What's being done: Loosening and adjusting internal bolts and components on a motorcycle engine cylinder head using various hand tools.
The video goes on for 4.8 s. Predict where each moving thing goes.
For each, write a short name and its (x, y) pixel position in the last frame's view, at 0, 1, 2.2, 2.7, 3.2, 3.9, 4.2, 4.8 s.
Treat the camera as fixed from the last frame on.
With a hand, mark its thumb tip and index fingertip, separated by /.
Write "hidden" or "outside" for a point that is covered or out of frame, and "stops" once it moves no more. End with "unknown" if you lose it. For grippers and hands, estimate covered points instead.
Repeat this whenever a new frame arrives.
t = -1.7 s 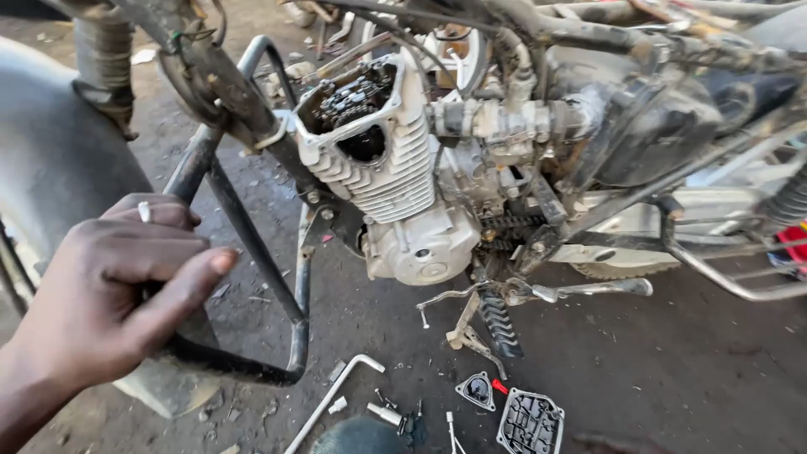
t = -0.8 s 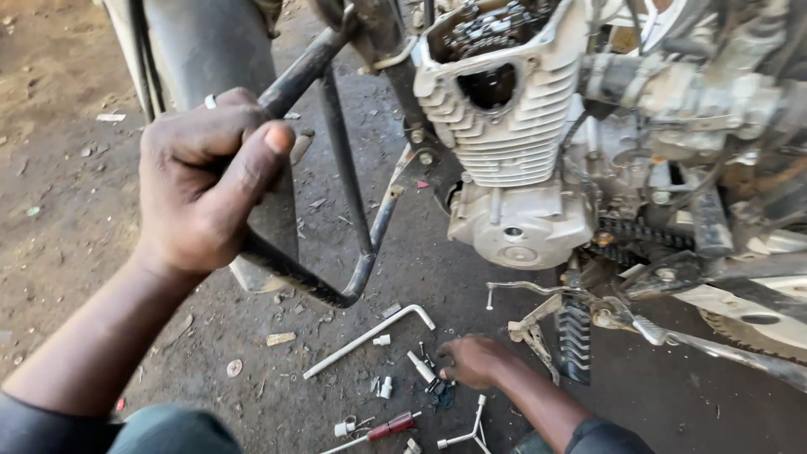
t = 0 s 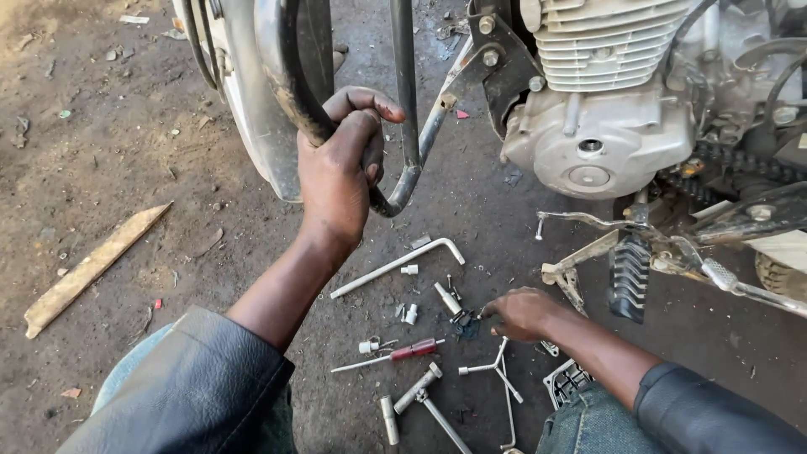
Y-shaped metal socket wrench: (497, 366) (497, 366) hidden (492, 200) (588, 96) outside outside outside
left hand: (368, 114)/(395, 118) (387, 143)/(405, 148) (397, 149)/(418, 161) (393, 165)/(398, 165) unknown
right hand: (486, 330)/(478, 310) (514, 311)/(513, 305) unknown

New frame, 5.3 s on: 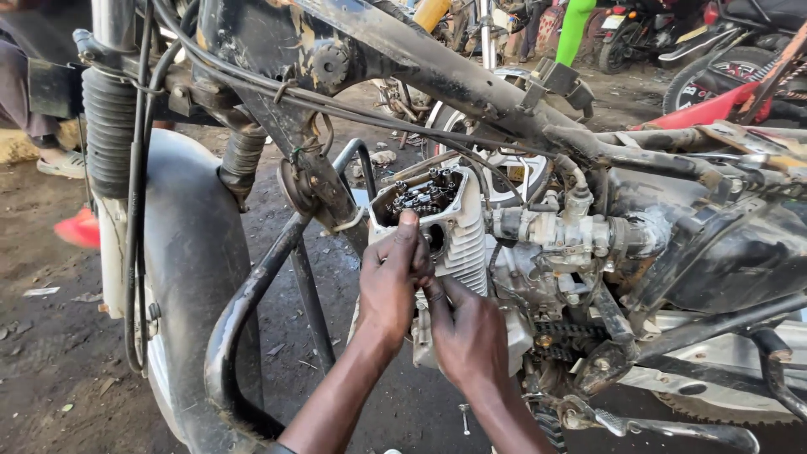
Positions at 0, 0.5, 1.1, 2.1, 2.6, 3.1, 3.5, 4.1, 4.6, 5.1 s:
Y-shaped metal socket wrench: hidden hidden (434, 265) (455, 289) (490, 378) outside outside outside outside outside
red-handled screwdriver: hidden hidden hidden hidden outside outside outside outside (406, 408) (369, 391)
left hand: (409, 217)/(417, 272) (450, 207)/(427, 266) (356, 278)/(377, 294) (400, 332)/(397, 344) (426, 404)/(418, 400) outside outside outside (471, 365)/(454, 378) (433, 363)/(424, 372)
right hand: (429, 285)/(424, 294) (430, 287)/(418, 317) (442, 287)/(434, 321) (457, 306)/(442, 296) (471, 350)/(452, 364) outside outside (450, 388)/(431, 403) (445, 408)/(429, 412) (438, 411)/(427, 409)

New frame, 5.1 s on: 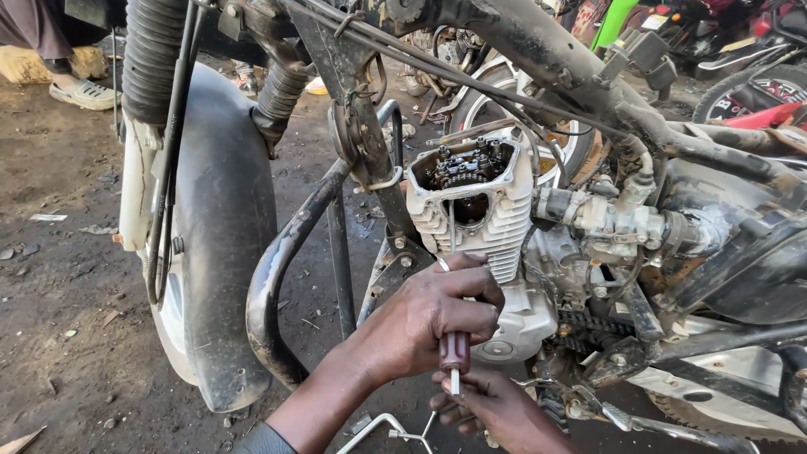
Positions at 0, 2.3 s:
left hand: (471, 329)/(464, 336) (465, 358)/(464, 332)
right hand: (448, 382)/(436, 379) (416, 429)/(410, 411)

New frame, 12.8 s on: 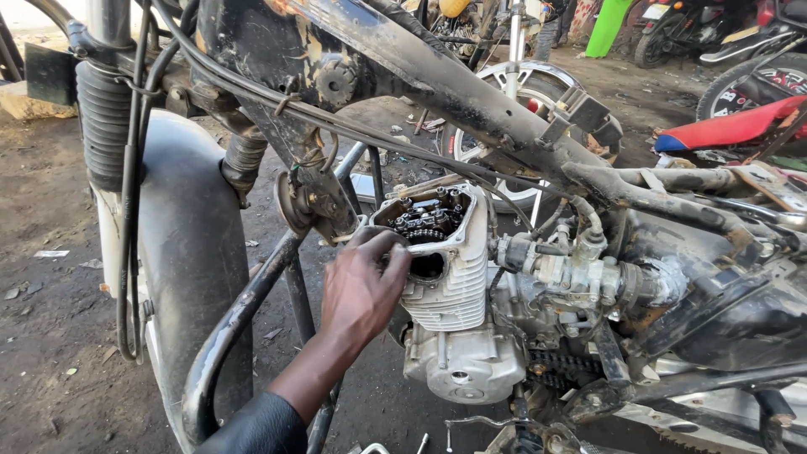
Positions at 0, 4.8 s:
left hand: (394, 254)/(407, 257) (395, 278)/(378, 265)

